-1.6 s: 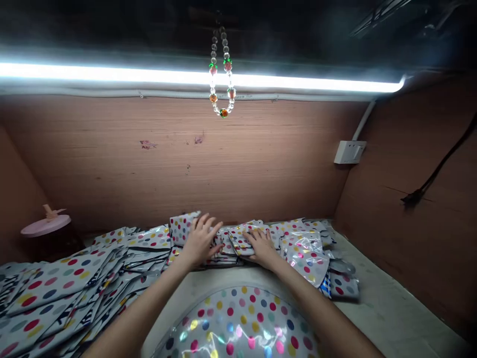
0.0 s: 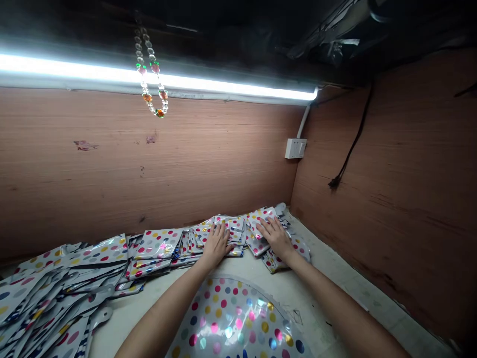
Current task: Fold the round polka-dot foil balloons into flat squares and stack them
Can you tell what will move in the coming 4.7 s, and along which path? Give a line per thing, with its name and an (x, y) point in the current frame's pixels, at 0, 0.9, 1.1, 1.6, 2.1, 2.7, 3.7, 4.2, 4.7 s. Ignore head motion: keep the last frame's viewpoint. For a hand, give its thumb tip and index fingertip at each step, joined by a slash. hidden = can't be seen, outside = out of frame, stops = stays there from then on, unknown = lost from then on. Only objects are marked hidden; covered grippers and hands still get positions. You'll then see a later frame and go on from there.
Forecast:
folded polka-dot foil balloon: (261, 231) (262, 218) stops
polka-dot birthday foil balloon: (235, 333) (235, 333) (235, 333) (235, 333) (235, 333) (235, 333) (235, 333) outside outside
left hand: (234, 244)/(231, 230) (244, 247)/(242, 225) (245, 250)/(244, 226) (240, 248)/(235, 223) (217, 252)/(216, 225) (198, 271)/(202, 228) (184, 243)/(176, 227) unknown
right hand: (268, 235)/(255, 225) (268, 244)/(258, 223) (285, 267)/(274, 242) (252, 248)/(244, 234) (245, 236)/(236, 223) (242, 243)/(236, 225) outside unknown

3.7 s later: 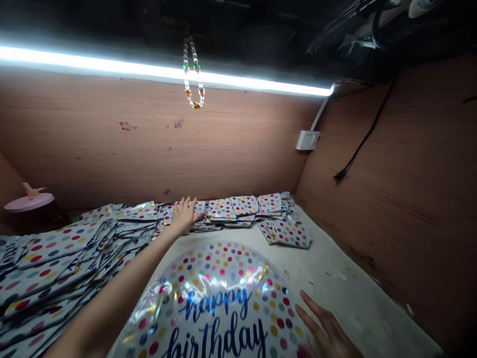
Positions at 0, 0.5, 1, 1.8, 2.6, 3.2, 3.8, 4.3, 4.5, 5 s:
polka-dot birthday foil balloon: (216, 318) (219, 354) outside (217, 352) (217, 350) (216, 294) (216, 300) (215, 296) (213, 296) (216, 263)
left hand: (201, 213)/(194, 200) outside outside outside outside (142, 326)/(141, 303) (124, 357)/(137, 349) outside/(137, 340) (115, 357)/(135, 340) (153, 264)/(157, 265)
right hand: (304, 342)/(294, 307) outside outside outside outside (267, 283)/(272, 291) (297, 314)/(288, 312) (291, 312)/(273, 298) (283, 307)/(277, 306) (261, 244)/(262, 245)

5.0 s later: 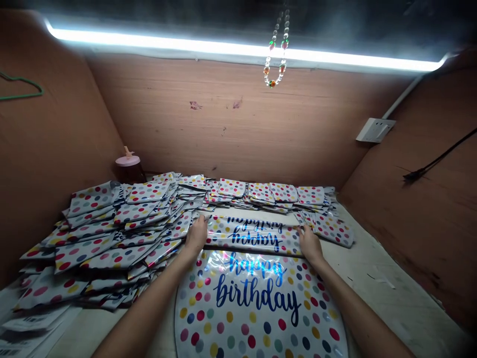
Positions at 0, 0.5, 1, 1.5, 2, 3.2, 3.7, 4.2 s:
polka-dot birthday foil balloon: (253, 235) (252, 231) (247, 222) (266, 344) (250, 292) (243, 348) (243, 308) (234, 296)
left hand: (206, 222)/(207, 223) (263, 255)/(263, 230) (262, 222)/(256, 218) (247, 325)/(270, 325) (215, 323)/(218, 311) outside (221, 323)/(230, 296) (231, 338)/(229, 290)
right hand: (299, 229)/(299, 230) (294, 225)/(298, 228) (277, 285)/(278, 262) (283, 337)/(276, 312) (259, 308)/(255, 314) outside (251, 305)/(251, 311) (224, 322)/(235, 281)

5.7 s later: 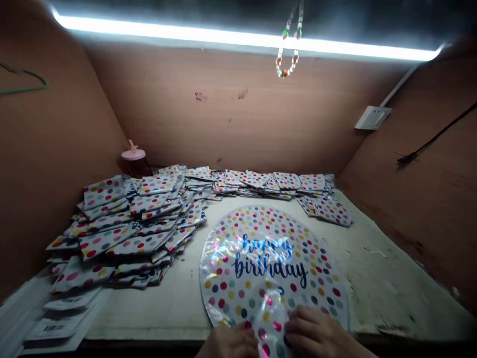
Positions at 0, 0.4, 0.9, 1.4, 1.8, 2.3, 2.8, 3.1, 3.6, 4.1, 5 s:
polka-dot birthday foil balloon: (270, 271) (276, 274) (263, 242) (269, 243) (269, 238) (270, 234) (263, 219) (261, 218) (271, 196) (287, 285) (245, 252)
left hand: (253, 357)/outside (255, 309)/(255, 313) (221, 251)/(217, 245) (226, 258)/(222, 244) (218, 265)/(224, 245) (214, 246)/(219, 242) (221, 208)/(219, 209) (264, 233)/(267, 214) (264, 190)/(262, 190) (261, 280)/(279, 282) (227, 269)/(223, 257)
right hand: (294, 341)/(277, 333) (315, 322)/(308, 328) (282, 225)/(283, 229) (327, 258)/(325, 256) (331, 261)/(320, 259) (324, 238)/(324, 239) (303, 210)/(304, 212) (297, 210)/(301, 209) (301, 265)/(298, 252) (298, 280)/(325, 267) (262, 257)/(262, 270)

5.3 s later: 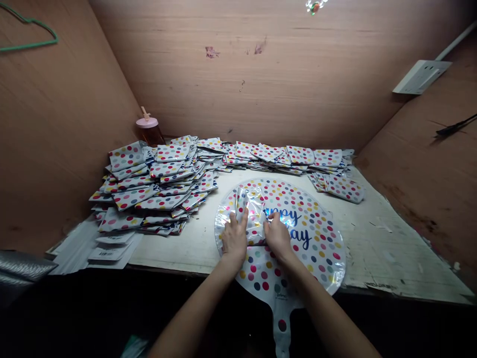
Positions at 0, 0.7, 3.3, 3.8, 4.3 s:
polka-dot birthday foil balloon: (251, 217) (260, 265) (266, 148) (266, 141) (266, 150)
left hand: (239, 228)/(244, 210) (238, 279)/(254, 263) (263, 182)/(263, 181) (260, 141)/(258, 144) (272, 248)/(281, 233)
right hand: (267, 221)/(268, 218) (279, 316)/(265, 284) (305, 252)/(298, 243) unknown

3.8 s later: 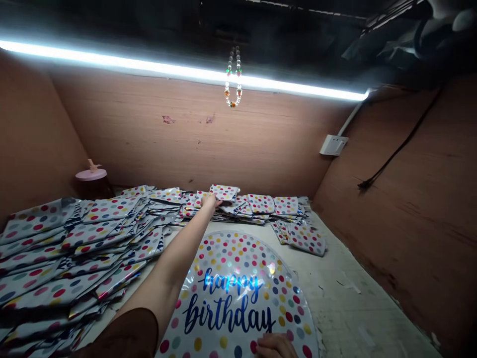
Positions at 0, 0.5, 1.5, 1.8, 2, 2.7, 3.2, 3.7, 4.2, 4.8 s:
polka-dot birthday foil balloon: (231, 316) (231, 316) (231, 318) (231, 317) (229, 318) (231, 323) (231, 281) (233, 284) (232, 273) (235, 249)
left hand: (219, 193)/(218, 195) outside/(226, 331) outside outside outside outside (167, 291)/(171, 274) (164, 314)/(180, 298) (160, 292)/(171, 286) (187, 238)/(188, 237)

